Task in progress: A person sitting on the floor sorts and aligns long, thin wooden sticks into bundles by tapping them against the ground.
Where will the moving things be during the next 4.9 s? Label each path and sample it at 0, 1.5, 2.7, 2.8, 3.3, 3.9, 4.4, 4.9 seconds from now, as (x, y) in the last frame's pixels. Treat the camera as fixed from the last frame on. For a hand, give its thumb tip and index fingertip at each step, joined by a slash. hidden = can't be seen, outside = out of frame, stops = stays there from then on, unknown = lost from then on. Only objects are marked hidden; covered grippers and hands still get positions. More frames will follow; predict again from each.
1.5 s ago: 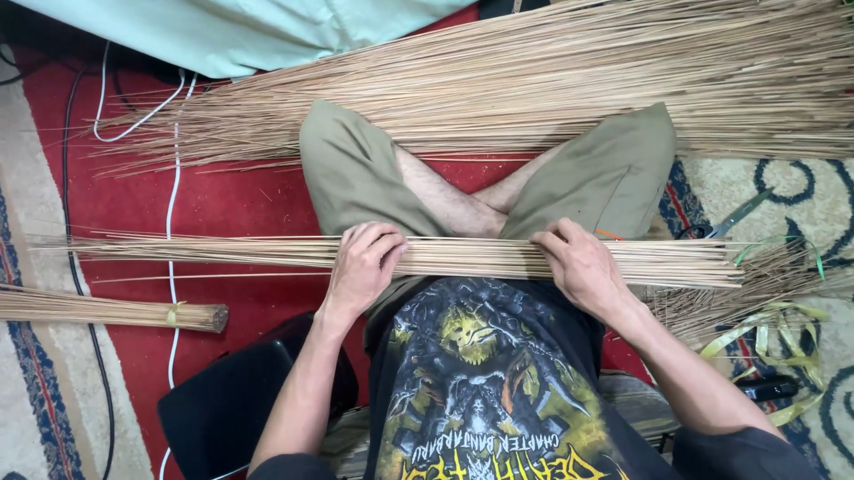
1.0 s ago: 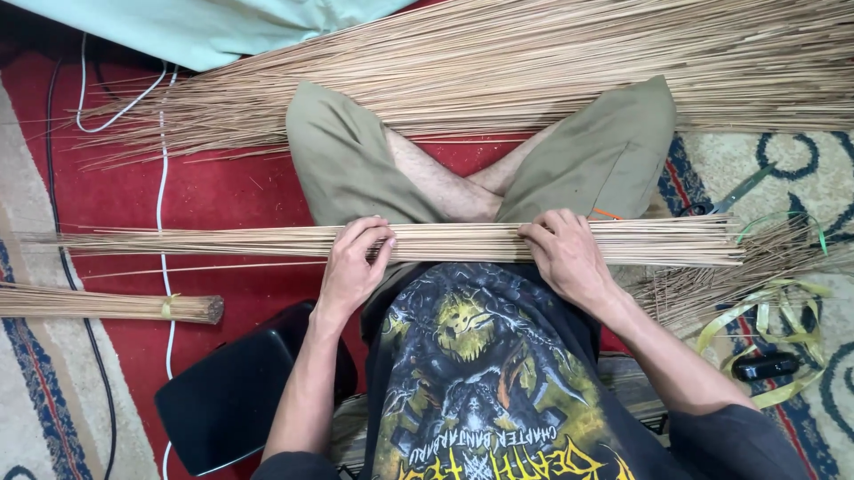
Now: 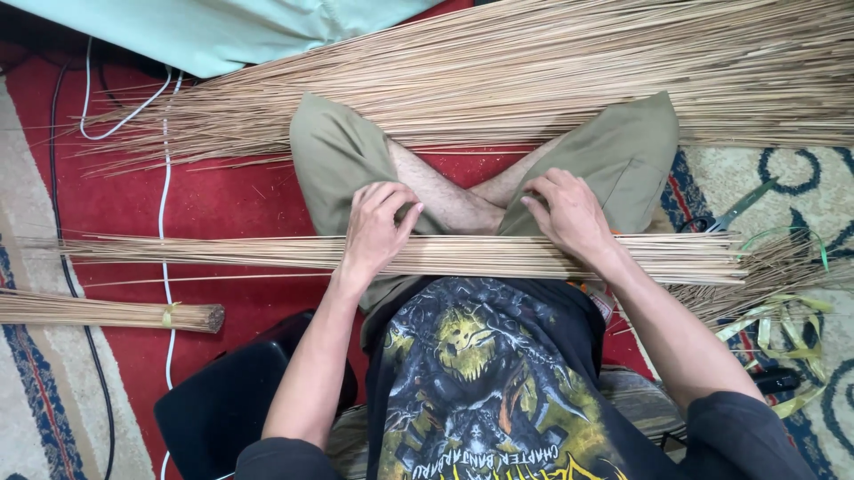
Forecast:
untied bundle of thin sticks: (427, 255) (427, 255) (427, 255) (427, 255) (427, 255) (424, 258) (422, 262) (427, 286)
single thin wooden stick: hidden hidden (487, 100) (485, 101) (443, 202) hidden hidden hidden
left hand: (421, 206)/(417, 206) (445, 127)/(450, 123) (453, 105)/(460, 98) (450, 106)/(455, 99) (400, 207)/(400, 203) (416, 264)/(405, 258) (414, 265)/(402, 248) (443, 175)/(444, 148)
right hand: (525, 201)/(525, 192) (523, 124)/(524, 126) (542, 124)/(543, 116) (544, 127)/(545, 117) (551, 205)/(549, 198) (482, 268)/(486, 266) (476, 259)/(481, 254) (522, 159)/(522, 153)

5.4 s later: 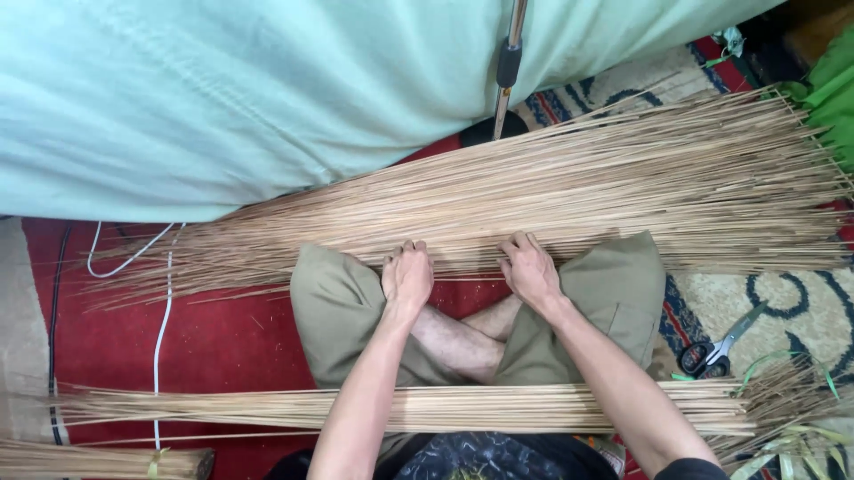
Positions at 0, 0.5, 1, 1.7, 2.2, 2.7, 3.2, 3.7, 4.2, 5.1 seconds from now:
untied bundle of thin sticks: (420, 409) (420, 409) (420, 409) (420, 409) (420, 409) (420, 409) (420, 409) (418, 427) (416, 435) (406, 454)
single thin wooden stick: hidden hidden hidden (460, 245) (452, 256) (390, 315) (372, 411) hidden hidden hidden
left hand: (427, 262)/(422, 254) (421, 271)/(428, 254) (428, 266)/(435, 258) (456, 248)/(451, 244) (441, 258)/(437, 254) (366, 319)/(363, 312) (425, 419)/(426, 406) (420, 436)/(416, 429) (428, 440)/(419, 426) (419, 304)/(429, 301)
right hand: (501, 262)/(500, 253) (504, 262)/(501, 259) (506, 253)/(506, 254) (514, 253)/(516, 248) (529, 257)/(527, 244) (562, 303)/(556, 300) (481, 407)/(478, 403) (466, 431)/(470, 428) (468, 437)/(472, 428) (482, 307)/(483, 300)

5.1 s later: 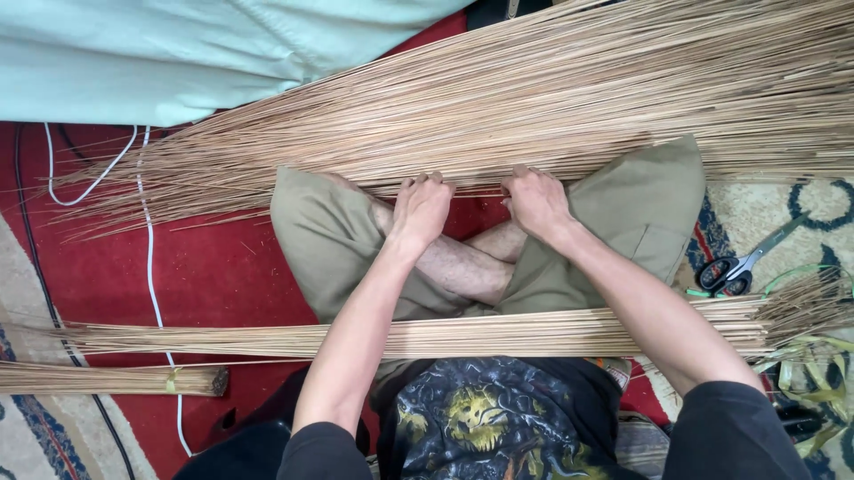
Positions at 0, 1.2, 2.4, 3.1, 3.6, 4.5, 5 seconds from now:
left hand: (439, 202)/(450, 199) (426, 178)/(432, 174) (383, 298)/(389, 293) (425, 358)/(423, 353) (431, 357)/(422, 356) (434, 348)/(429, 338) (447, 335)/(444, 318)
right hand: (510, 205)/(511, 197) (502, 182)/(507, 179) (568, 270)/(569, 261) (528, 349)/(528, 342) (536, 357)/(541, 355) (533, 353)/(534, 340) (533, 333)/(530, 318)

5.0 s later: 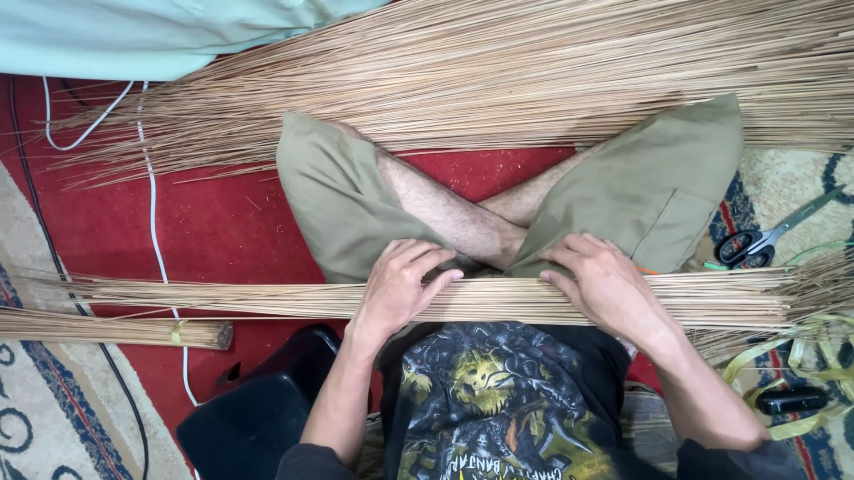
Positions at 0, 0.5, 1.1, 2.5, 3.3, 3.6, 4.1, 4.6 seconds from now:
untied bundle of thin sticks: (447, 300) (437, 292) (437, 292) (437, 292) (437, 292) (437, 292) (437, 292) (435, 283)
single thin wooden stick: hidden hidden hidden (500, 51) (487, 104) (468, 170) (405, 257) (385, 265)
left hand: (458, 272)/(455, 256) (460, 113)/(461, 108) (452, 71)/(452, 65) (452, 63)/(465, 52) (328, 127)/(334, 116) (361, 188)/(355, 179) (455, 262)/(467, 249) (423, 272)/(434, 267)
right hand: (546, 274)/(543, 260) (539, 127)/(537, 84) (553, 48)/(546, 42) (565, 59)/(565, 51) (656, 94)/(650, 91) (614, 161)/(604, 160) (489, 254)/(482, 250) (499, 271)/(497, 269)

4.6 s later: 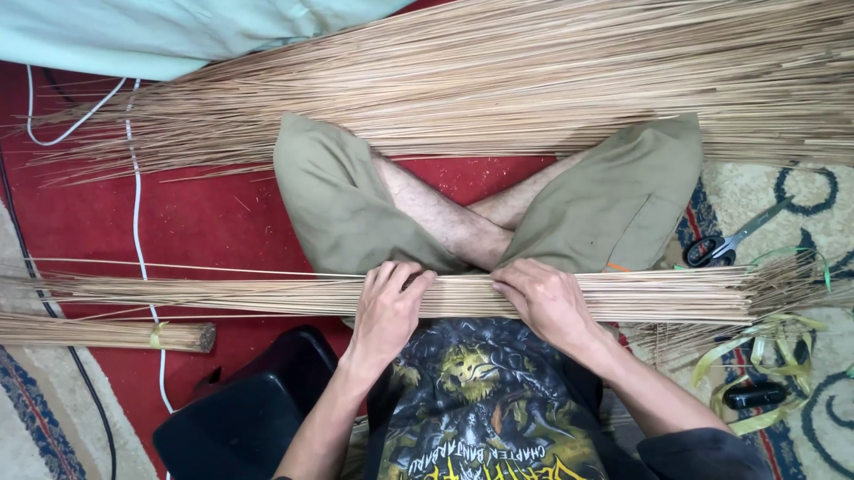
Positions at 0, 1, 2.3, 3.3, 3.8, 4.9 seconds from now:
left hand: (423, 283)/(433, 278) (440, 280)/(439, 266) (449, 86)/(450, 72) (445, 98)/(447, 95) (444, 83)/(445, 83) (473, 87)/(477, 83)
right hand: (496, 282)/(493, 280) (495, 282)/(498, 279) (551, 75)/(556, 58) (555, 74)/(553, 75) (557, 69)/(555, 68) (549, 72)/(544, 69)

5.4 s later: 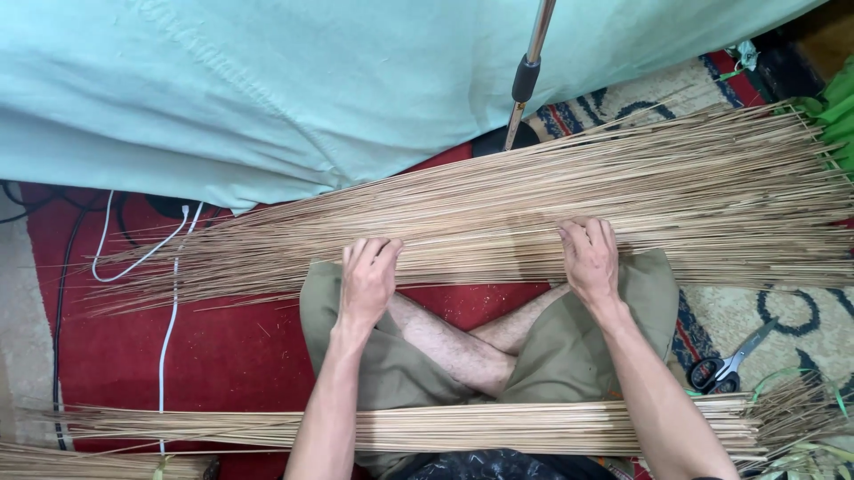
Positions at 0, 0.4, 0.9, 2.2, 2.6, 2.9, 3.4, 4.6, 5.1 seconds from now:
single thin wooden stick: (454, 235) (425, 296) (412, 372) hidden hidden hidden hidden hidden hidden
left hand: (399, 248)/(404, 243) (362, 307)/(362, 303) (438, 373)/(437, 366) (444, 401)/(443, 392) (442, 386)/(444, 375) (447, 375)/(449, 352) stops
right hand: (559, 229)/(559, 226) (553, 288)/(555, 284) (494, 364)/(492, 359) (473, 390)/(474, 386) (483, 372)/(481, 367) (475, 374)/(470, 356) (474, 381)/(468, 360) (469, 392)/(469, 366) (469, 393)/(468, 358)

